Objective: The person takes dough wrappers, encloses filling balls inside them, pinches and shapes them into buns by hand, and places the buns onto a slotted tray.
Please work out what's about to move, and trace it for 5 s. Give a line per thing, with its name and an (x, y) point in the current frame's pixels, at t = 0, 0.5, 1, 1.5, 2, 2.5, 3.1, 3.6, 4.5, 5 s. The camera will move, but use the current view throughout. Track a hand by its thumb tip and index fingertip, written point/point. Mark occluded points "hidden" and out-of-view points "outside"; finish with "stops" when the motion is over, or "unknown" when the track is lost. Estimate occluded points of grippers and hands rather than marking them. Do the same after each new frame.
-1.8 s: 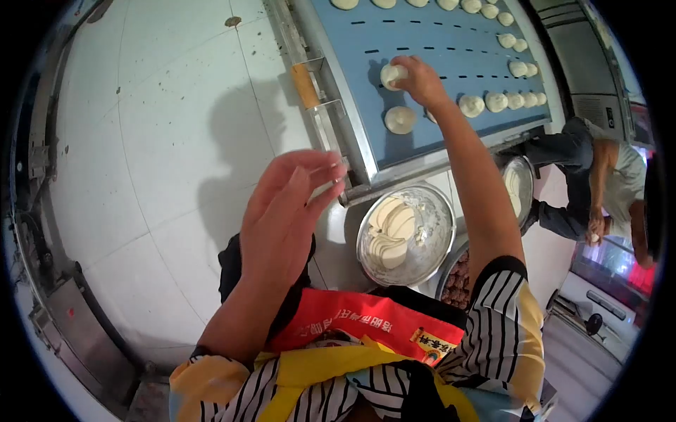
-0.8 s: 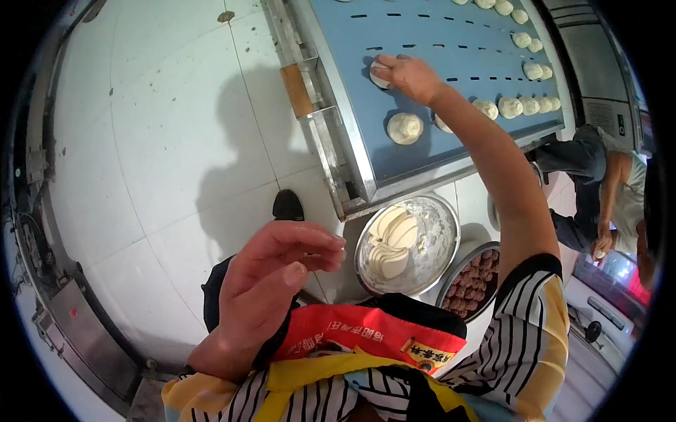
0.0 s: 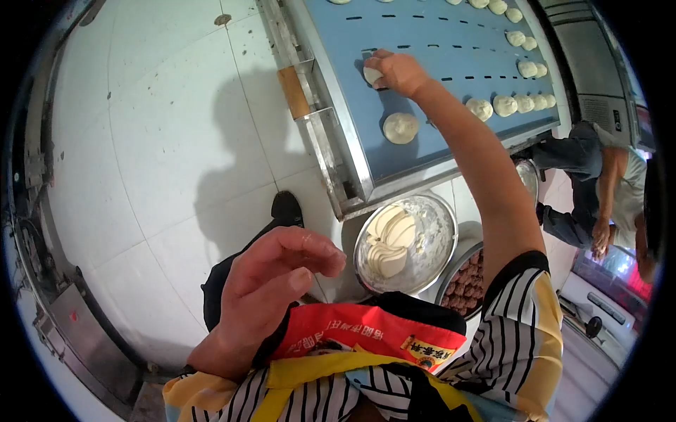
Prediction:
dough wrapper / bun: (391, 262) (391, 262) (391, 262) (391, 262) (391, 262) (390, 261) (394, 262) (448, 309) (453, 289) (450, 285)
left hand: (299, 273)/(323, 249) (324, 282)/(329, 242) outside outside (422, 414)/(435, 402) (405, 307)/(420, 291) (409, 307)/(419, 289) (447, 278)/(445, 273) (463, 278)/(468, 275) (459, 273)/(462, 275)
right hand: (378, 84)/(369, 61) (366, 78)/(379, 42) (408, 258)/(424, 236) (406, 276)/(417, 265) (401, 262)/(405, 250) (403, 259)/(406, 251) (406, 284)/(403, 280) (461, 316)/(458, 304) (456, 304)/(467, 301) (455, 307)/(464, 300)

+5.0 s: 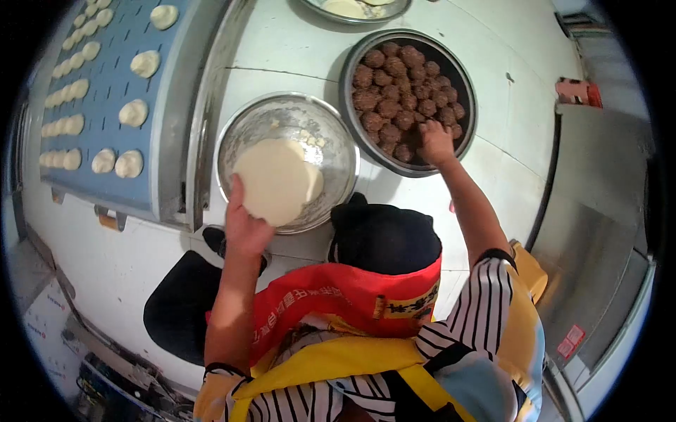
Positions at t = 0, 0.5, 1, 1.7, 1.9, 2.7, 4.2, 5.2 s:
dough wrapper / bun: (270, 183) (237, 257) (224, 352) (227, 370) (227, 368) (231, 354) (221, 334) (188, 294)
brown filling ball: (429, 142) (245, 253) (218, 350) (227, 354) (226, 353) (232, 342) (225, 326) (193, 286)
left hand: (234, 176)/(265, 159) (196, 231)/(241, 201) (215, 353)/(211, 314) (224, 358)/(216, 321) (223, 358)/(214, 318) (228, 332)/(218, 297) (219, 317)/(220, 287) (192, 273)/(189, 248)
right hand: (422, 146)/(425, 126) (268, 266)/(249, 224) (234, 299)/(240, 289) (224, 331)/(230, 324) (227, 332)/(231, 325) (234, 335)/(233, 332) (230, 317)/(231, 314) (202, 280)/(201, 271)

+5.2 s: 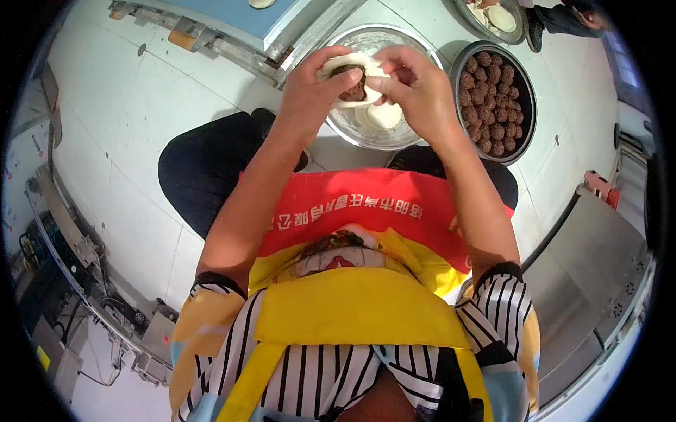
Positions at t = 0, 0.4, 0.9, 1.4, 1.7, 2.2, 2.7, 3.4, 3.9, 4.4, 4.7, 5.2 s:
dough wrapper / bun: (352, 81) (349, 95) (351, 106) (351, 83) (362, 98) (360, 97) (344, 108) (336, 108) (344, 71) (304, 102) (270, 166) (276, 157)
brown filling ball: (350, 83) (346, 98) (349, 107) (350, 80) (359, 98) (359, 89) (341, 99) hidden hidden hidden hidden hidden
left hand: (357, 73)/(354, 59) (347, 76)/(351, 69) (349, 99)/(349, 85) (350, 74)/(350, 58) (353, 92)/(356, 75) (349, 92)/(348, 65) (300, 67)/(347, 73) (336, 43)/(347, 69) (325, 40)/(349, 54) (265, 86)/(310, 77) (239, 129)/(282, 127) (239, 109)/(295, 117)
right hand: (371, 82)/(375, 75) (362, 81)/(364, 76) (365, 101)/(367, 99) (369, 81)/(373, 78) (371, 96)/(376, 94) (374, 89)/(380, 85) (356, 108)/(357, 97) (348, 103)/(349, 94) (350, 67)/(354, 63) (300, 97)/(308, 90) (266, 173)/(270, 166) (276, 169)/(266, 147)

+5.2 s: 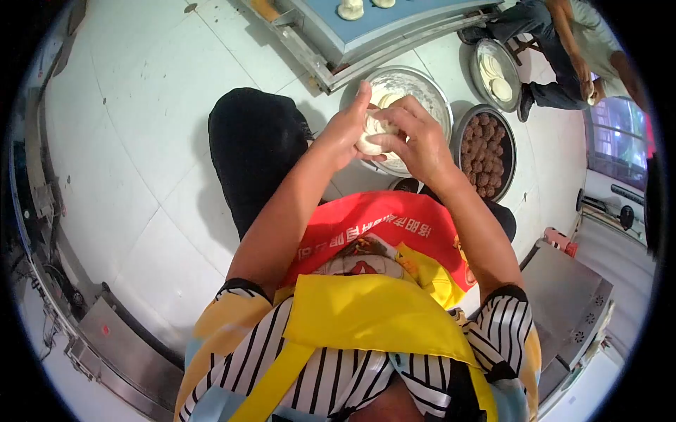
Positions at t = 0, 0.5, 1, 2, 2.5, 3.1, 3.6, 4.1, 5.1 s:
dough wrapper / bun: (375, 133) (339, 33) (341, 39) (383, 74) (454, 131) (455, 142) (459, 147) (464, 152) (458, 157)
left hand: (365, 81)/(385, 111) (317, 3)/(356, 21) (323, 5)/(346, 26) (361, 40)/(387, 57) (448, 93)/(449, 104) (452, 98)/(454, 110) (464, 99)/(461, 115) (455, 98)/(463, 122) (453, 107)/(453, 126)
right hand: (380, 140)/(380, 118) (382, 180)/(381, 179) (380, 168)/(380, 169) (408, 140)/(406, 136) (482, 137)/(484, 128) (483, 157)/(484, 142) (479, 165)/(483, 144) (471, 177)/(486, 137) (470, 180)/(481, 158)

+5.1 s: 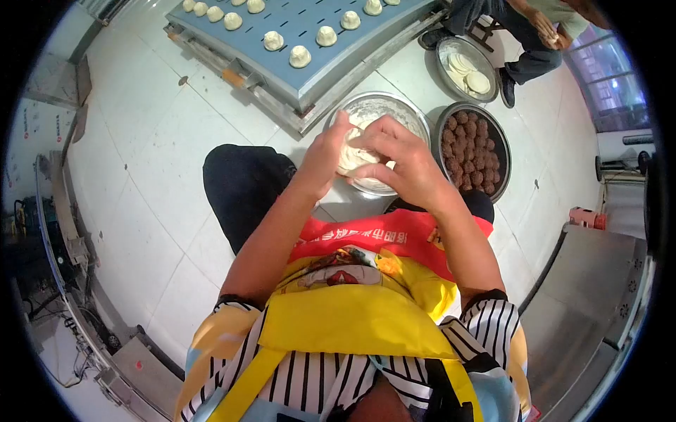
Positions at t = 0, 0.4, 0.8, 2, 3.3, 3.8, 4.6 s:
dough wrapper / bun: (358, 151) (369, 153) (375, 156) (370, 148) (364, 155) (360, 158) (352, 144)
left hand: (343, 113)/(363, 128) (356, 114)/(383, 138) (361, 110)/(387, 130) (355, 110)/(375, 121) (350, 119)/(369, 127) (348, 122)/(363, 131) (334, 117)/(344, 120)
right hand: (363, 165)/(364, 143) (348, 176)/(360, 120) (355, 157)/(358, 131) (352, 146)/(352, 121) (347, 142)/(344, 128) (349, 151)/(340, 133) (352, 139)/(368, 131)

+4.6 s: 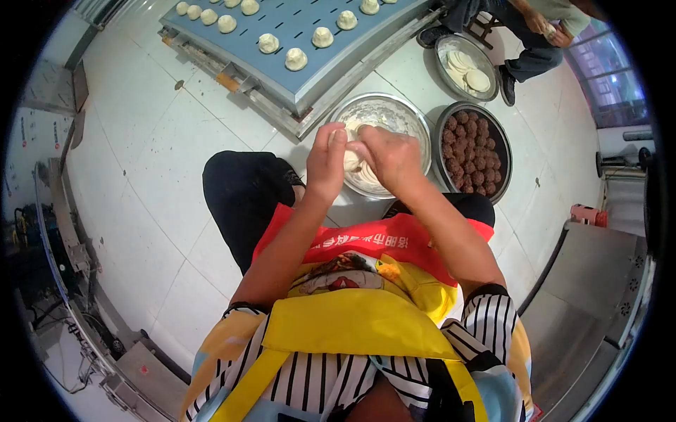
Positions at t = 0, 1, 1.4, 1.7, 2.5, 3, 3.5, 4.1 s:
dough wrapper / bun: (350, 154) (365, 141) (358, 142) (373, 147) (361, 150) (358, 143) (356, 145) (348, 148)
left hand: (331, 126)/(342, 128) (362, 152)/(380, 141) (340, 126)/(361, 119) (361, 139)/(370, 131) (338, 121)/(370, 128) (326, 110)/(364, 127) (324, 120)/(360, 125) (347, 143)/(348, 119)
right hand: (350, 150)/(366, 141) (381, 125)/(384, 135) (399, 137)/(397, 120) (362, 172)/(371, 127) (347, 175)/(352, 138) (338, 170)/(348, 128) (335, 167)/(346, 127) (332, 169)/(343, 120)

